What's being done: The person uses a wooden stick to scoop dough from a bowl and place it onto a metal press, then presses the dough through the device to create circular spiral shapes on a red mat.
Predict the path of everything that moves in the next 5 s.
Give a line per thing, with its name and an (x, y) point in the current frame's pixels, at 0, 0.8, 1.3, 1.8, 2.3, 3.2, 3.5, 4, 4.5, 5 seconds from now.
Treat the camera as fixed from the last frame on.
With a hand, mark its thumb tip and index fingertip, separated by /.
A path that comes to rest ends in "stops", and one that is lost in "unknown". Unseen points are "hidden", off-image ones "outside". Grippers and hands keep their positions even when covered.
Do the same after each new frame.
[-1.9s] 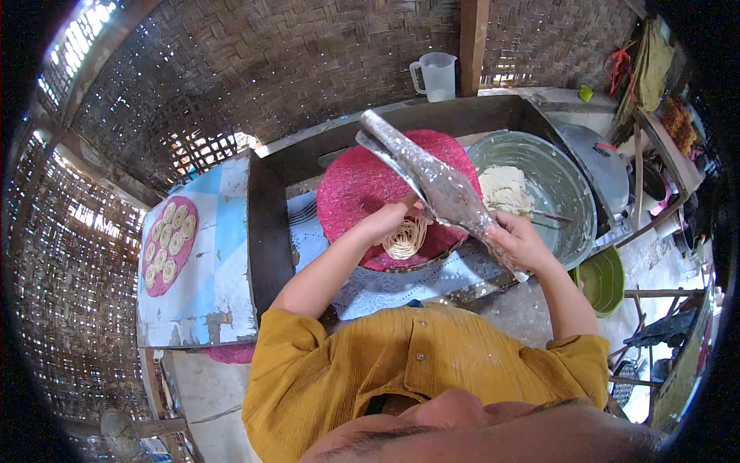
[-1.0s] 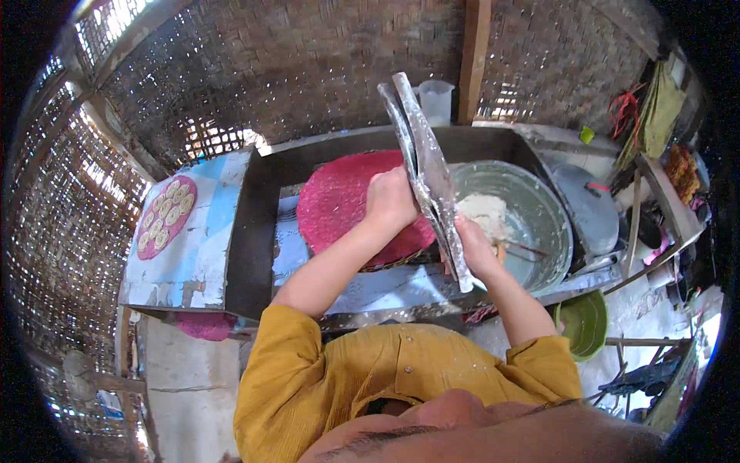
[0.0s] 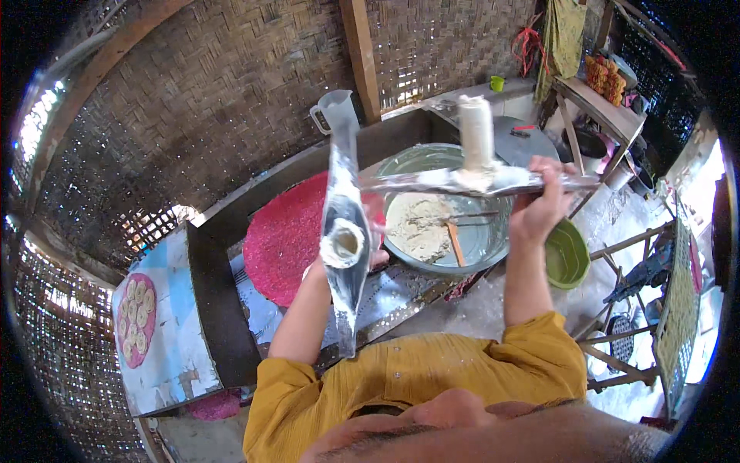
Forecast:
metal dough press barrel with handles: (345, 243) (269, 291) (306, 331) (302, 302) (396, 214) (399, 190) (359, 187) (365, 184) (381, 191) (394, 187)
wooden press plunger with handles: (476, 178) (369, 259) (385, 281) (365, 291) (376, 277) (395, 250) (383, 258) (390, 258) (380, 246) (417, 231)
dough-covered wooden stick: (468, 216) (446, 218) (447, 232) (445, 232) (454, 180) (463, 153) (444, 135) (445, 149) (465, 160) (413, 157)
left hand: (378, 252)/(373, 204) (305, 280)/(286, 255) (349, 311)/(311, 296) (334, 296)/(320, 280) (409, 218)/(397, 206) (400, 194)/(388, 190) (372, 195)/(362, 187) (374, 191)/(362, 185) (389, 195)/(375, 191) (402, 170)/(394, 158)
right hand: (544, 170)/(562, 162) (464, 220)/(459, 215) (461, 238)/(457, 235) (468, 231)/(470, 233) (494, 178)/(475, 176) (459, 169)/(455, 162) (478, 139)/(482, 130) (468, 151)/(465, 140) (440, 179)/(430, 172) (437, 179)/(435, 170)

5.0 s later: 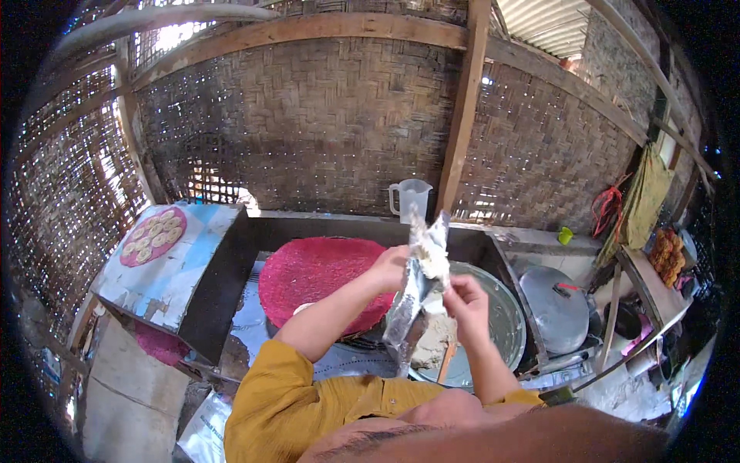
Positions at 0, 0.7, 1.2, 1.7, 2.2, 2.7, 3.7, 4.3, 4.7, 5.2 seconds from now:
metal dough press barrel with handles: (414, 284) (405, 249) (414, 256) (334, 214) (333, 231) (334, 230) (392, 299) (238, 237) (283, 271) (331, 278)
wooden press plunger with handles: (412, 330) (404, 312) (401, 323) (376, 286) (346, 320) (360, 312) (418, 233) (312, 193) (318, 200) (403, 224)
dough-covered wooden stick: (437, 264) (447, 272) (461, 265) (468, 267) (414, 312) (417, 322) (436, 283) (457, 308) (475, 328) (502, 359)
left hand: (427, 272)/(428, 260) (413, 250)/(415, 251) (417, 268)/(414, 264) (336, 237)/(350, 224) (324, 260)/(331, 252) (332, 251)/(343, 240) (390, 271)/(389, 254) (250, 213)/(261, 207) (282, 247)/(313, 233) (339, 255)/(355, 252)
right hand: (450, 293)/(453, 285) (463, 298)/(469, 293) (470, 297)/(473, 292) (479, 300)/(482, 290) (431, 325)/(434, 314) (439, 333)/(444, 324) (444, 306)/(447, 303) (448, 338)/(449, 335) (383, 320)/(380, 286) (387, 285)/(390, 281)

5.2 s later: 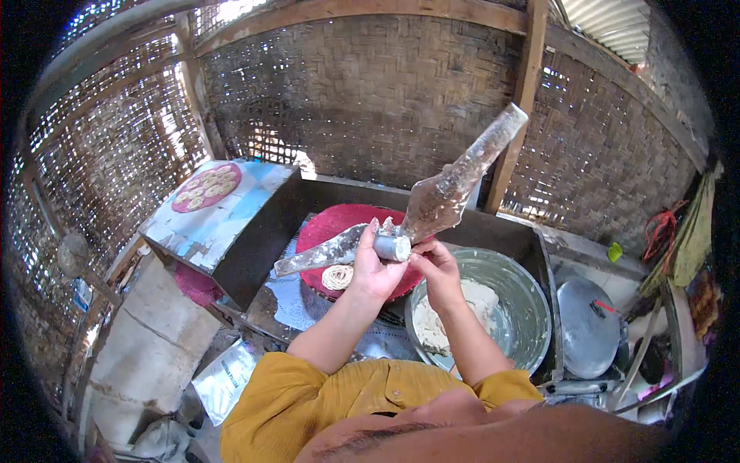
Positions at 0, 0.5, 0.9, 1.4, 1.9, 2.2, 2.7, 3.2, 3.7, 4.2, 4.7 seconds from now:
metal dough press barrel with handles: (361, 241) (376, 240) (379, 239) (380, 238) (379, 240) (378, 240) (374, 242) (372, 247) (324, 242) (295, 260) (282, 254)
wooden press plunger with handles: (439, 199) (459, 214) (462, 215) (465, 223) (471, 229) (462, 219) (472, 236) (474, 252) (364, 189) (312, 212) (317, 249)
left hand: (371, 220)/(388, 220) (390, 222)/(405, 221) (394, 222)/(408, 223) (394, 224)/(409, 224) (398, 227)/(413, 226) (397, 226)/(411, 227) (402, 232)/(418, 226) (404, 234)/(415, 230) (334, 222)/(369, 218) (302, 241)/(327, 233) (302, 244)/(324, 229)
right hand: (413, 257)/(417, 254) (422, 262)/(429, 259) (423, 262)/(429, 264) (422, 270)/(428, 273) (422, 268)/(427, 274) (428, 266)/(434, 273) (429, 267)/(435, 269) (421, 274)/(427, 253) (390, 324)/(391, 325) (399, 316)/(397, 315) (407, 277)/(345, 301)

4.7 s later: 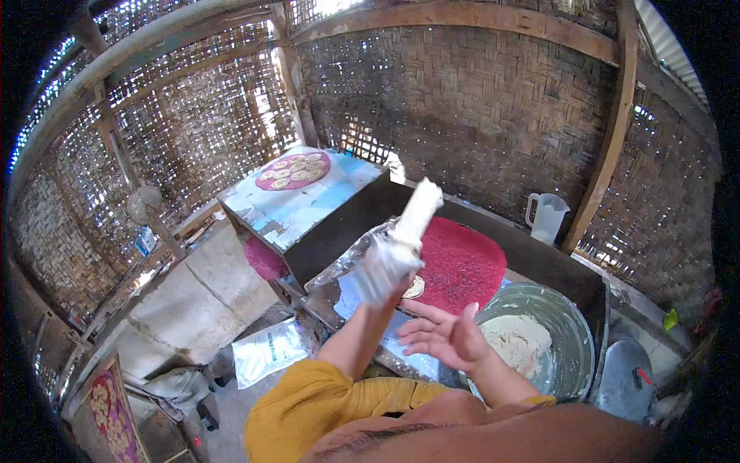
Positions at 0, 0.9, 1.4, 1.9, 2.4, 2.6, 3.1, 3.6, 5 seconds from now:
metal dough press barrel with handles: (358, 251) (388, 254) (401, 269) (397, 246) (411, 231) (413, 231) (408, 226) (389, 213) (442, 244)
wooden press plunger with handles: (393, 255) (423, 249) (398, 252) (446, 241) (444, 206) (441, 216) (426, 213) (405, 203) (464, 241)
left hand: (381, 246)/(404, 237) (390, 272)/(406, 241) (401, 286)/(411, 265) (356, 203)/(405, 179) (391, 173)/(418, 131) (397, 176)/(417, 152) (365, 160)/(385, 158) (343, 153)/(358, 149) (418, 252)/(423, 257)
right hand: (472, 302)/(408, 311) (400, 265)/(444, 216) (373, 294)/(407, 242) (433, 279)/(414, 285) (474, 260)/(438, 283) (471, 246)/(444, 272) (463, 264)/(462, 270) (449, 265)/(457, 262) (465, 278)/(465, 279)

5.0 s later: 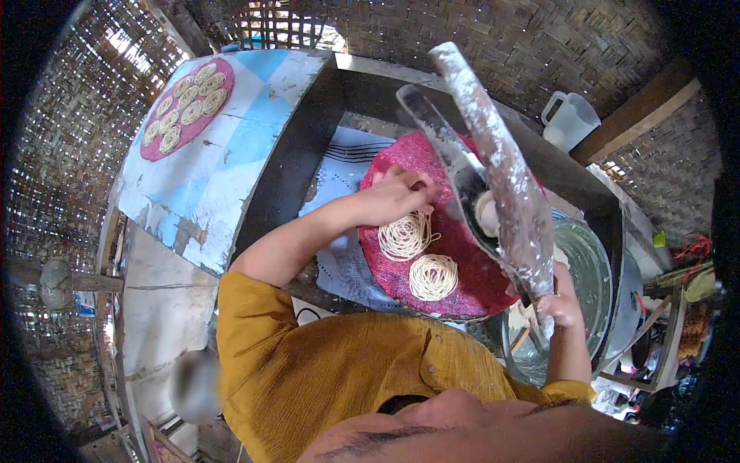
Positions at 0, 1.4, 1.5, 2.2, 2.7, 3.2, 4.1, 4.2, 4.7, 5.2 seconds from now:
metal dough press barrel with handles: (479, 208) (482, 237) (490, 238) (500, 241) (503, 213) (524, 249) (513, 283) (523, 283) (516, 292) (509, 277)
wooden press plunger with handles: (518, 208) (517, 230) (527, 234) (531, 234) (534, 223) (558, 252) (540, 282) (553, 294) (543, 301) (538, 291)
left hand: (428, 207)/(428, 201) (357, 59)/(409, 67) (367, 60)/(420, 73) (421, 69)/(493, 94) (488, 189)/(483, 210) (443, 49)/(520, 71) (456, 79)/(528, 88) (467, 92)/(538, 100) (465, 106)/(540, 122) (523, 255)/(522, 257)
right hand: (541, 306)/(517, 264) (554, 308)/(532, 293) (561, 312)/(540, 292) (558, 322)/(541, 284) (559, 304)/(546, 264) (573, 328)/(537, 305) (556, 347)/(541, 345) (563, 355)/(551, 339) (548, 366)/(543, 338) (552, 363)/(546, 331)

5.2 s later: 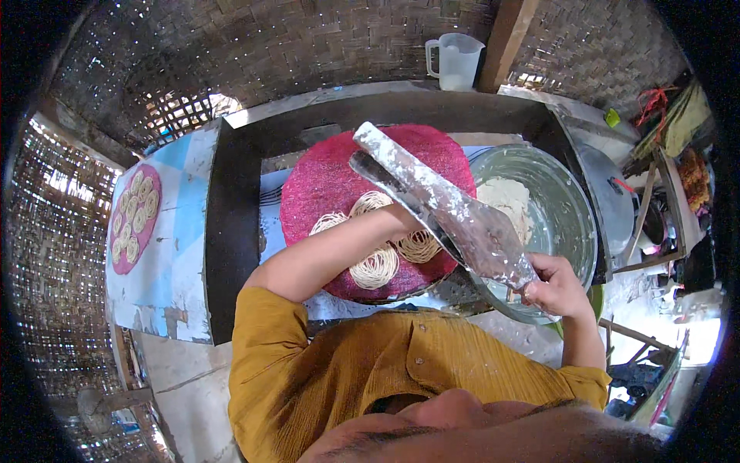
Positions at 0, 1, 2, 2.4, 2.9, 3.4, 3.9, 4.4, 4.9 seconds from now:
metal dough press barrel with handles: (439, 231) (458, 191) (452, 177) (430, 190) (454, 187) (477, 164) (425, 149) (239, 270) (229, 309)
wooden press plunger with handles: (476, 229) (482, 176) (476, 170) (453, 179) (478, 186) (497, 165) (444, 142) (224, 268) (209, 306)
round red mesh mat: (377, 212) (377, 212) (377, 212) (377, 212) (377, 212) (377, 212) (377, 212) (377, 206) (390, 196)
left hand: (454, 204)/(460, 206) (338, 47)/(396, 33) (355, 65)/(372, 37) (320, 72)/(343, 43) (432, 108)/(457, 124) (456, 174)/(458, 173) (434, 176)/(434, 128) (220, 237)/(242, 242) (216, 278)/(233, 270)
right hand: (526, 291)/(511, 262) (525, 221)/(505, 233) (530, 221)/(521, 203) (505, 226)/(497, 209) (524, 238)/(519, 224) (531, 226)/(528, 212) (491, 210)/(486, 194) (459, 164)/(460, 166) (471, 225)/(464, 224)

